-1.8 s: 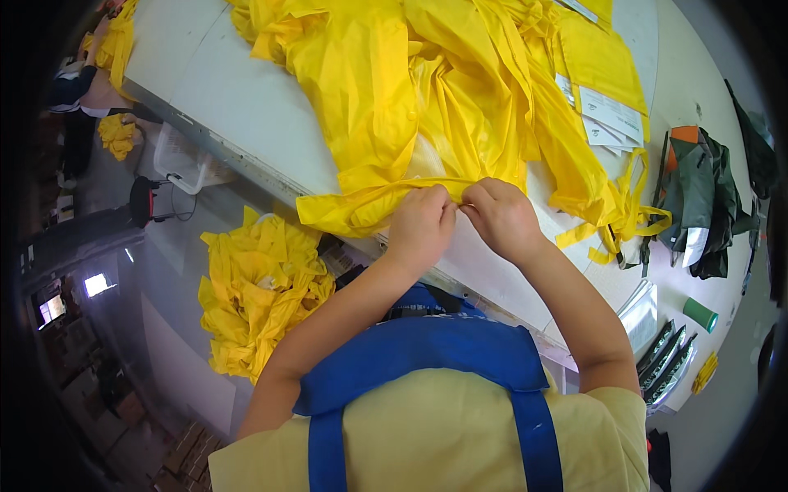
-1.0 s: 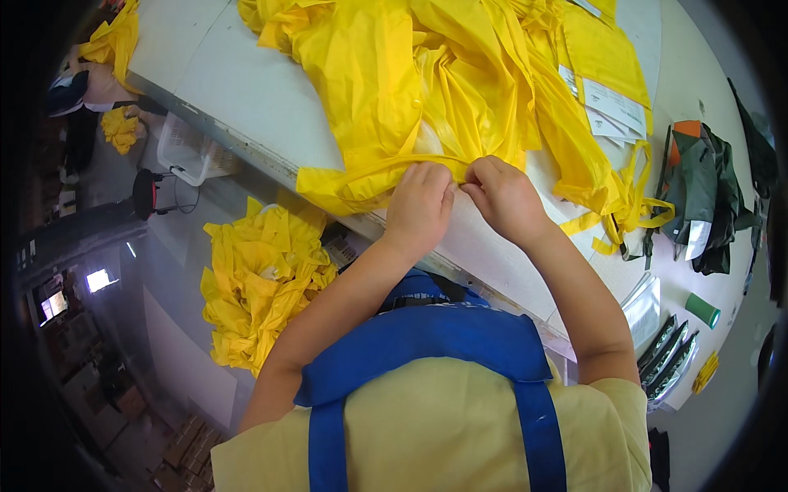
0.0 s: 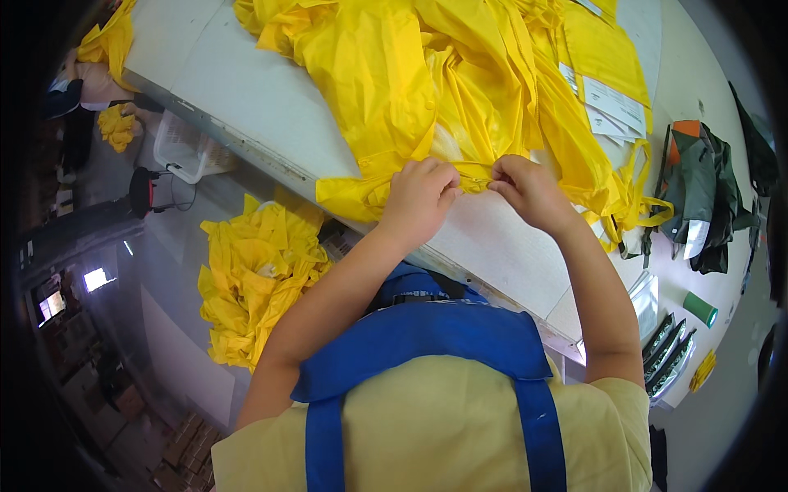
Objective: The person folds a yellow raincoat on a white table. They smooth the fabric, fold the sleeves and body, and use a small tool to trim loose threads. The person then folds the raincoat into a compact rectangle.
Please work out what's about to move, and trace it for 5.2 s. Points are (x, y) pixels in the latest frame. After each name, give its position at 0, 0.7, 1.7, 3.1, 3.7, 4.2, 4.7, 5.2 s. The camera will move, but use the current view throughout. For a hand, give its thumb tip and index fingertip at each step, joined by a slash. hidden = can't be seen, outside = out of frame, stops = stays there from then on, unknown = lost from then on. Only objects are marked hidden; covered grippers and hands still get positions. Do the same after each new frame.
yellow raincoat: (421, 89) (419, 91) (422, 89) (419, 88) (433, 80) (407, 63) (339, 50) (329, 54)
small metal thread snips: hidden hidden hidden hidden (570, 200) (565, 188) (517, 153) (439, 109)
left hand: (456, 192)/(451, 185) (460, 190)/(453, 183) (427, 192)/(421, 192) (365, 222)/(354, 196) (401, 219)/(385, 188) (423, 158)/(420, 146) (340, 114)/(325, 76) (310, 159)/(304, 156)
right hand: (496, 188)/(499, 179) (477, 191)/(479, 185) (485, 191)/(491, 189) (460, 224)/(459, 221) (579, 208)/(578, 188) (557, 195)/(563, 184) (571, 232)/(580, 229) (405, 121)/(401, 116)

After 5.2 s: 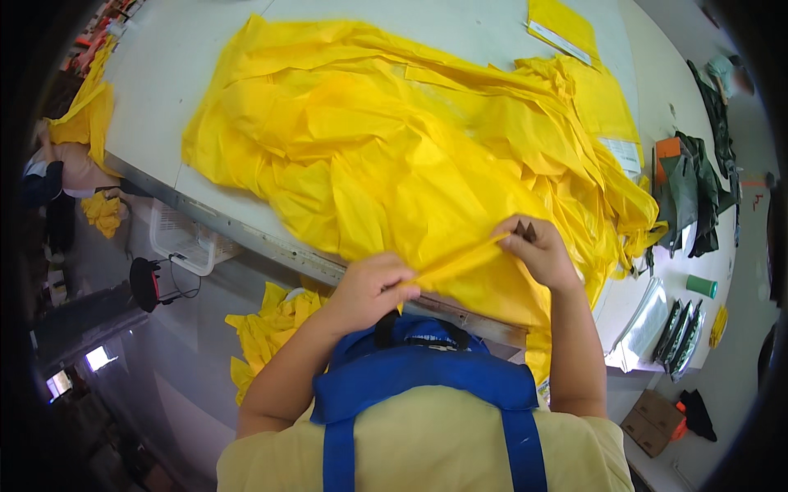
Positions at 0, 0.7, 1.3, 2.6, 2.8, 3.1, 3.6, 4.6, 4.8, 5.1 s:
yellow raincoat: (406, 172) (392, 158) (385, 204) (407, 191) (400, 192) (402, 196) (390, 193) (406, 181) (393, 184) (369, 196)
small metal thread snips: (526, 230) (543, 139) (431, 167) (496, 226) (553, 106) (565, 84) (538, 82) (515, 273) (516, 274) (648, 172)
left hand: (416, 288)/(407, 284) (406, 105)/(417, 109) (292, 214)/(312, 194) (284, 202)/(286, 187) (286, 206)/(279, 189) (332, 166)/(307, 134) (514, 175)/(512, 157) (511, 186)/(520, 159) (495, 192)/(499, 167) (441, 187)/(435, 142)
right hand: (498, 243)/(492, 237) (525, 148)/(530, 148) (448, 168)/(424, 159) (495, 221)/(491, 216) (535, 112)/(531, 94) (556, 84)/(552, 78) (533, 79)/(533, 77) (518, 252)/(509, 231) (516, 258)/(508, 233) (646, 174)/(645, 158)

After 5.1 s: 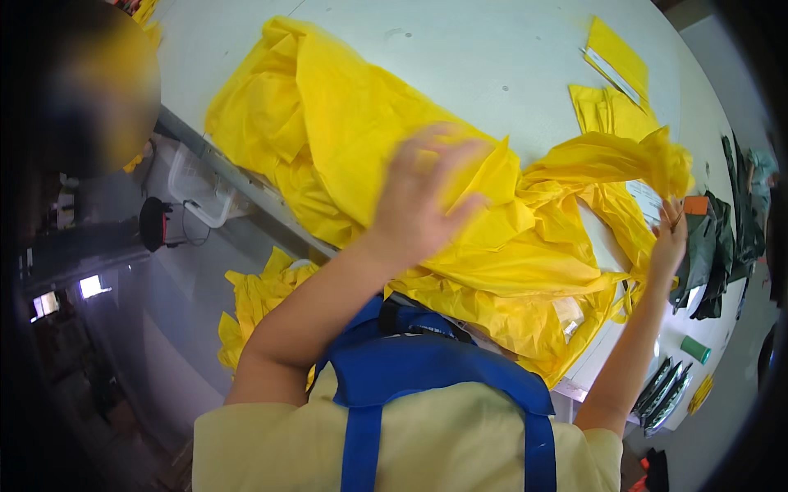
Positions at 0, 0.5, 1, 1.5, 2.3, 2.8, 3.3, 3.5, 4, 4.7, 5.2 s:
yellow raincoat: (394, 184) (390, 189) (375, 190) (341, 164) (306, 180) (302, 182) (328, 168) (359, 171) (347, 160) (371, 154) (317, 184)
small metal thread snips: (670, 221) (457, 238) (374, 149) (370, 128) (305, 146) (296, 159) (349, 120) (343, 145) (381, 137) (365, 191) (353, 239)
left hand: (470, 191)/(476, 145) (333, 186)/(329, 178) (355, 176)/(359, 162) (375, 166)/(366, 163) (267, 156)/(269, 146) (268, 156)/(269, 144) (300, 178)/(290, 154) (363, 182)/(359, 173) (373, 172)/(365, 157) (197, 174)/(204, 177) (275, 229)/(263, 203)
right hand: (668, 223)/(670, 207) (446, 241)/(449, 231) (359, 156)/(321, 141) (368, 147)/(353, 140) (320, 146)/(292, 133) (311, 164)/(286, 146) (344, 135)/(327, 131) (341, 146)/(326, 147) (372, 160)/(367, 150) (683, 42)/(669, 35) (340, 260)/(341, 262)

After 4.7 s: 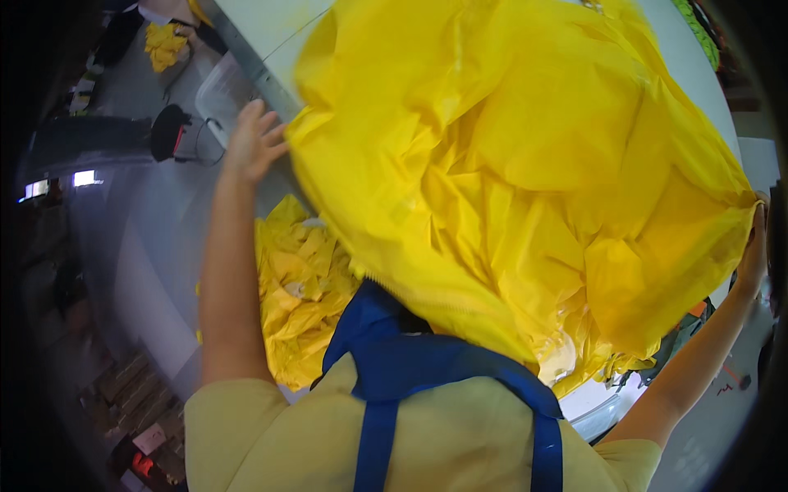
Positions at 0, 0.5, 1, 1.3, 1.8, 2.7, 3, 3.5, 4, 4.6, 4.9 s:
yellow raincoat: (505, 184) (449, 196) (453, 207) (462, 213) (487, 237) (559, 239) (524, 238) (574, 280) (566, 286) (553, 290) (553, 280)
small metal thread snips: (480, 216) (457, 265) (482, 267) (488, 269) (581, 269) (553, 273) (576, 339) (589, 393) (593, 416) (564, 350) (561, 330)
left hand: (258, 101)/(258, 105) (364, 217)/(349, 175) (395, 268)/(392, 229) (388, 256)/(382, 231) (429, 266)/(425, 270) (505, 314)/(497, 291) (435, 209)/(423, 205) (440, 54)/(440, 37) (402, 63)/(416, 20) (442, 112)/(458, 58) (463, 112)/(473, 62)
right hand: (757, 208)/(751, 194) (434, 281)/(433, 282) (450, 284)/(446, 283) (453, 281)/(447, 280) (542, 268)/(533, 264) (521, 263)/(544, 248) (606, 293)/(624, 285) (648, 348)/(661, 346) (589, 400)/(592, 397) (566, 348)/(575, 346) (600, 338)/(612, 333)

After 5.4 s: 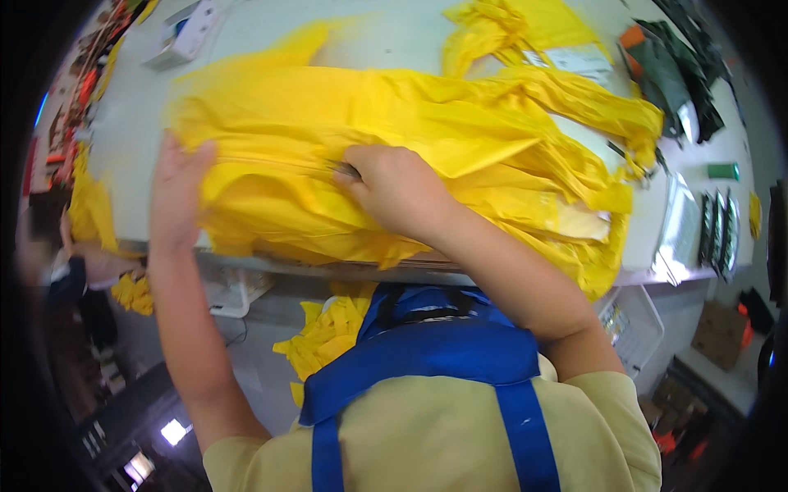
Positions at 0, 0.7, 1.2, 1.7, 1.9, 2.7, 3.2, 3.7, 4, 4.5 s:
yellow raincoat: (400, 160) (431, 175) (425, 181) (420, 181) (410, 181) (401, 200) (407, 203) (378, 213) (338, 220) (325, 220)
small metal thread snips: (346, 170) (590, 255) (560, 235) (560, 230) (556, 237) (483, 219) (480, 223) (502, 209) (381, 288) (358, 306)
left hand: (209, 143)/(205, 107) (203, 192)/(186, 183) (469, 233)/(470, 225) (461, 232)/(457, 227) (457, 231)/(451, 224) (383, 248)/(381, 243) (384, 246)/(380, 244) (326, 303)/(322, 295) (339, 309)/(336, 301) (297, 240)/(300, 238)
right hand: (348, 176)/(360, 173) (578, 253)/(581, 249) (549, 243)/(554, 239) (548, 243)/(553, 242) (547, 245)/(555, 242) (482, 230)/(483, 224) (479, 236)/(485, 228) (498, 224)/(504, 213) (375, 289)/(354, 276) (365, 298)/(337, 298)

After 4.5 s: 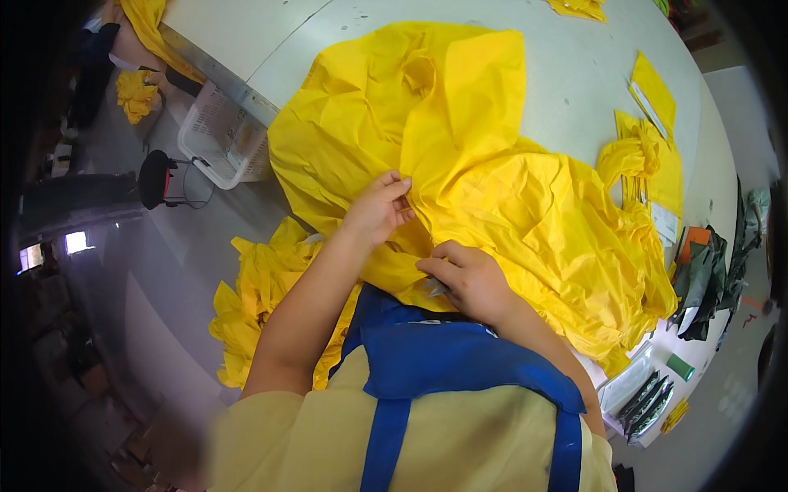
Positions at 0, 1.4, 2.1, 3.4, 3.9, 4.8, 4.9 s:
yellow raincoat: (462, 191) (514, 151) (553, 157) (541, 217) (545, 154) (545, 116) (522, 141)
small metal thread snips: (436, 287) (706, 153) hidden hidden hidden (650, 218) (666, 167)
left hand: (407, 179)/(411, 179) (316, 145)/(313, 107) outside outside unknown
right hand: (443, 283)/(424, 266) (692, 143)/(688, 140) (628, 342)/(628, 337) (692, 383)/(697, 369) unknown

